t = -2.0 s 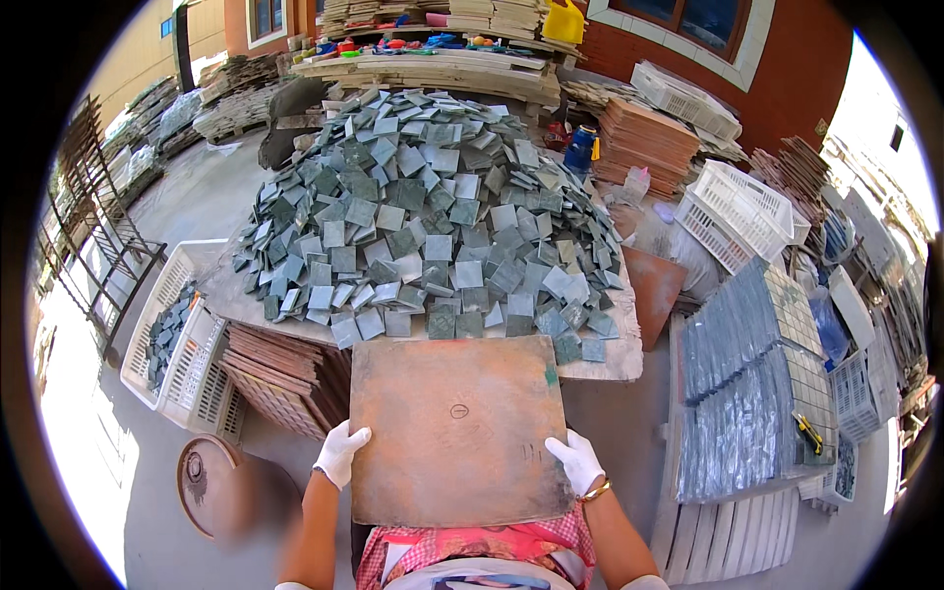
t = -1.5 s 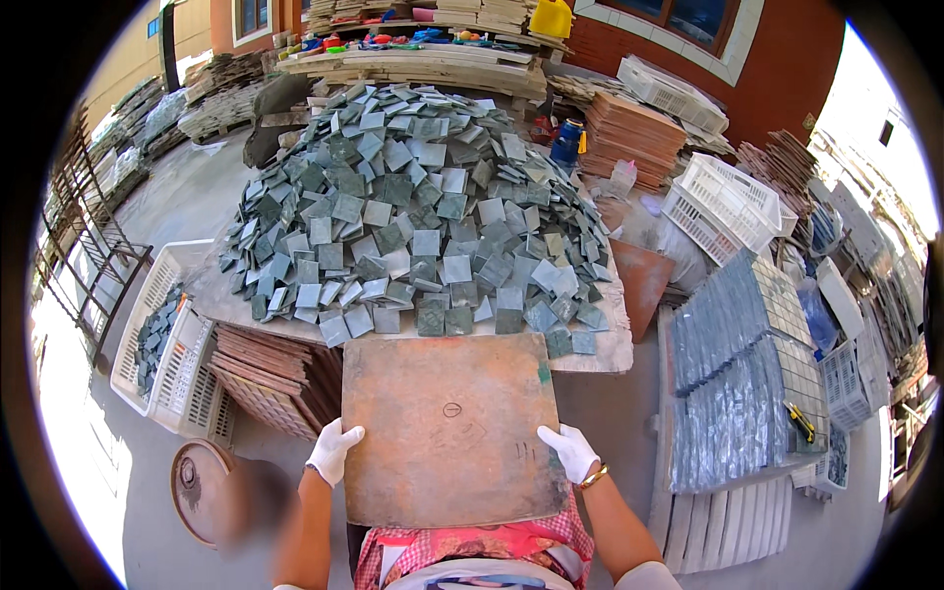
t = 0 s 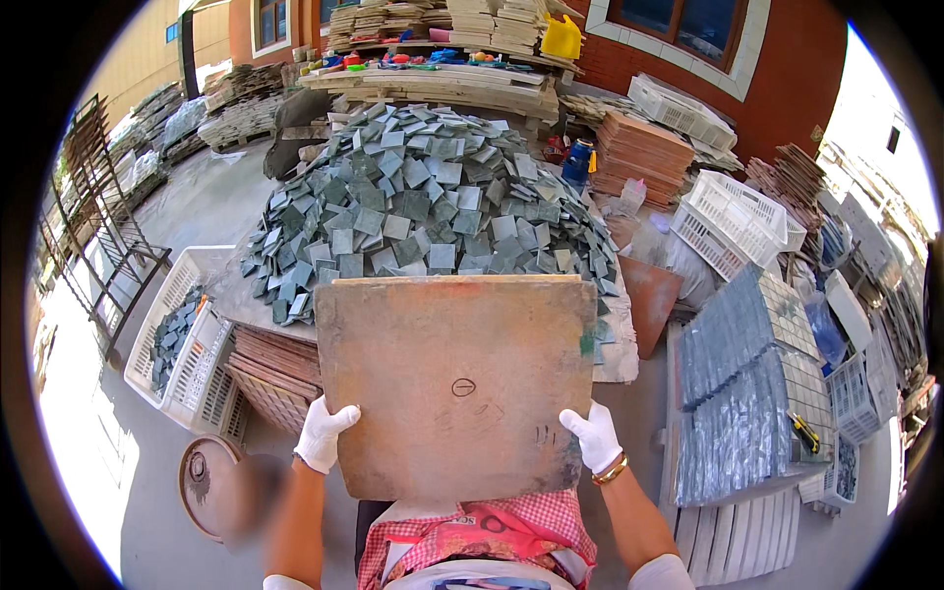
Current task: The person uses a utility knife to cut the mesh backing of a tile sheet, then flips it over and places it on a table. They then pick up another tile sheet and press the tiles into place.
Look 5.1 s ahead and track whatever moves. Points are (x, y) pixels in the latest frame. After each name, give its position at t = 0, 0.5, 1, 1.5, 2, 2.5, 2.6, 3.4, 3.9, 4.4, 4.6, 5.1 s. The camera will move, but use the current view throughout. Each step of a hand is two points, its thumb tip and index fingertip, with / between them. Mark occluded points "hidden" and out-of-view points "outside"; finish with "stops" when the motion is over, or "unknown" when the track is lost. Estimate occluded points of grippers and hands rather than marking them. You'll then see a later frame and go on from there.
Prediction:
brown square backing board: (459, 386) (471, 439) (464, 428) stops
yellow plastic grid mold: (454, 279) (473, 436) (467, 417) (465, 419) (465, 421) (472, 436) (477, 422) (701, 265) (568, 285) (491, 347) stops
small gray-green stone tile: hidden hidden hidden hidden hidden hidden hidden hidden (589, 355) (479, 427) stops
left hand: (362, 410)/(363, 392) (371, 423)/(379, 406) (361, 404)/(369, 382) (399, 414)/(392, 382) (346, 407)/(356, 384) (341, 397)/(351, 378) (321, 400)/(332, 379) (314, 459)/(321, 448) (425, 378)/(463, 368) (460, 403)/(473, 389) (456, 398)/(472, 388) (439, 395)/(468, 389)
right hand: (562, 413)/(559, 399) (572, 412)/(559, 399) (567, 394)/(559, 374) (526, 410)/(535, 376) (596, 401)/(581, 381) (549, 420)/(529, 410) (573, 414)/(547, 406) (713, 345)/(719, 332) (613, 376)/(618, 353) (529, 439)/(522, 400) (490, 444)/(482, 406) (479, 441)/(478, 407)

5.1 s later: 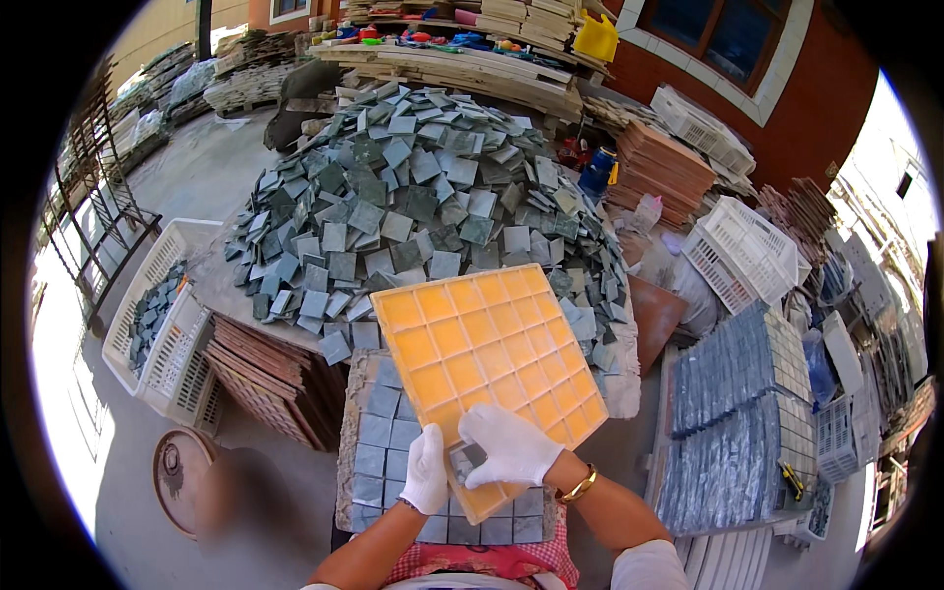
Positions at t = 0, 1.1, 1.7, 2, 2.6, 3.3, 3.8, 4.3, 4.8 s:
yellow plastic grid mold: (488, 379) (560, 249) (580, 277) stops
small gray-green stone tile: (468, 460) (569, 508) (531, 404) (515, 374) (507, 379) (510, 386) (508, 381) (503, 381) (500, 379)
left hand: (429, 424)/(460, 416) (508, 248)/(513, 253) (482, 259)/(482, 255) (402, 358)/(408, 345) (354, 434)/(362, 421) (313, 439)/(318, 426) (329, 443)/(335, 429) (362, 451)/(366, 437) (446, 476)/(446, 428)
right hand: (469, 476)/(469, 440) (572, 506)/(565, 496) (540, 409)/(541, 397) (518, 387)/(518, 382) (510, 399)/(508, 395) (521, 400)/(507, 372) (513, 395)/(510, 363) (504, 399)/(500, 374) (447, 442)/(454, 395)

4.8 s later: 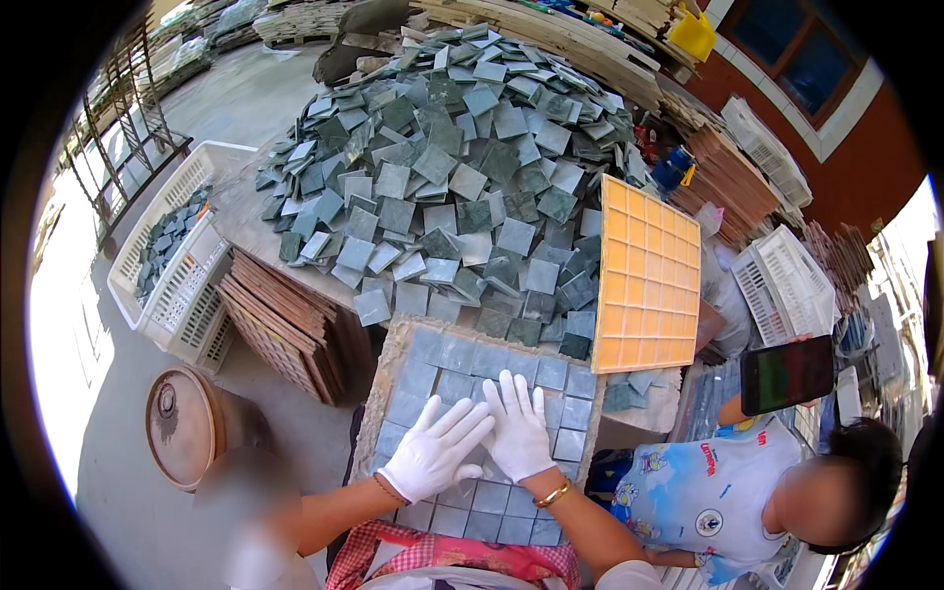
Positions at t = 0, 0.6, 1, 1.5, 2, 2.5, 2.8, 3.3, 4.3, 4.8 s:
left hand: (474, 466)/(484, 416) (447, 391)/(447, 342) (467, 395)/(462, 341) (439, 359)/(434, 314) (437, 390)/(430, 344) (429, 398)/(437, 348) (416, 390)/(404, 334) (431, 428)/(428, 365) (456, 441)/(469, 401) (445, 424)/(456, 389)
right hand: (477, 427)/(495, 379) (476, 399)/(501, 349) (451, 428)/(475, 376) (534, 415)/(581, 382) (513, 435)/(554, 390) (464, 430)/(502, 380) (415, 399)/(448, 345) (438, 438)/(474, 382) (490, 472)/(525, 420) (495, 482)/(537, 432)

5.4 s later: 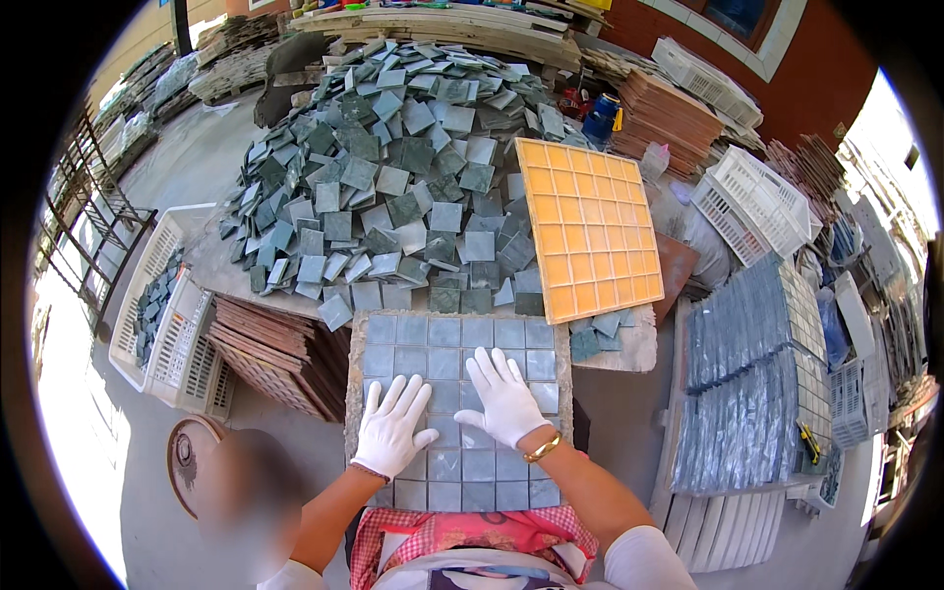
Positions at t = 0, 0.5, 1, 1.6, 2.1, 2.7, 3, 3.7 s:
left hand: (435, 438)/(426, 389) (431, 440)/(419, 391) (416, 448)/(403, 400) (395, 434)/(378, 384) (400, 421)/(388, 372) (413, 447)/(382, 391) (404, 475)/(382, 417) (442, 491)/(430, 434)
right hand: (460, 416)/(479, 359) (478, 419)/(495, 371) (501, 400)/(515, 362) (501, 466)/(518, 415) (444, 438)/(458, 385) (509, 413)/(530, 361) (558, 412)/(583, 370) (465, 511)/(463, 456)

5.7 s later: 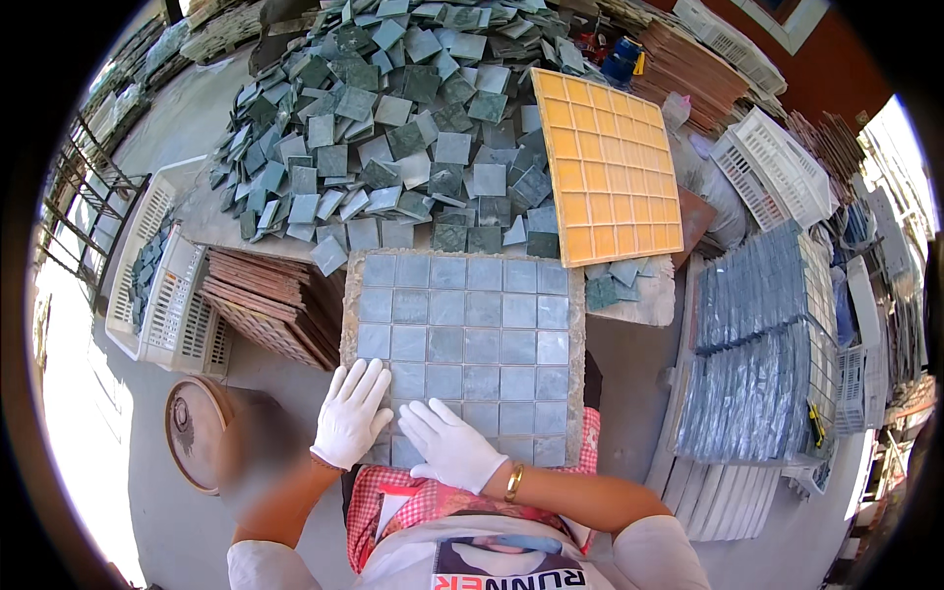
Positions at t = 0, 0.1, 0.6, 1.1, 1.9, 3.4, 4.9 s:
left hand: (387, 415)/(387, 375) (381, 422)/(384, 386) (402, 426)/(392, 377) (424, 463)/(410, 404) (467, 473)/(458, 407) (478, 448)/(497, 413) (487, 465)/(505, 426)
right hand: (418, 471)/(409, 422) (407, 472)/(394, 425) (501, 460)/(503, 420) (460, 447)/(448, 400) (475, 439)/(472, 377) (508, 475)/(513, 439) (555, 463)/(581, 414)

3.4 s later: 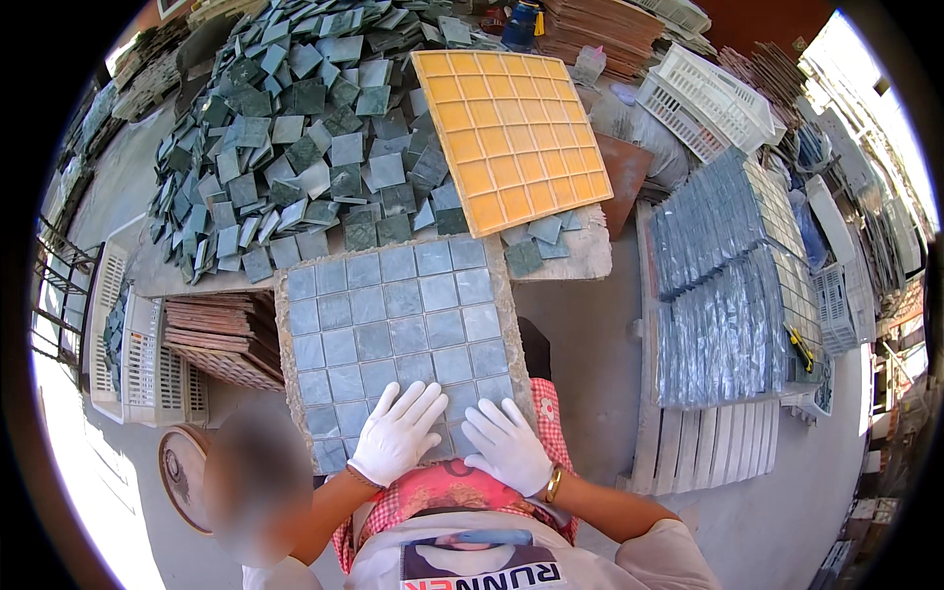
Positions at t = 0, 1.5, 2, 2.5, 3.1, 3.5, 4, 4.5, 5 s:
left hand: (432, 438)/(441, 399) (445, 453)/(452, 411) (424, 432)/(421, 391) (325, 422)/(308, 391) (344, 444)/(298, 410) (334, 443)/(296, 413) (352, 454)/(304, 418) (385, 472)/(364, 429) (410, 469)/(396, 415)
right hand: (471, 460)/(465, 423) (516, 439)/(529, 384) (500, 453)/(513, 407) (451, 456)/(438, 417) (426, 450)/(402, 397) (391, 461)/(355, 410) (411, 399)/(395, 357) (468, 407)/(457, 377) (453, 442)/(446, 429)

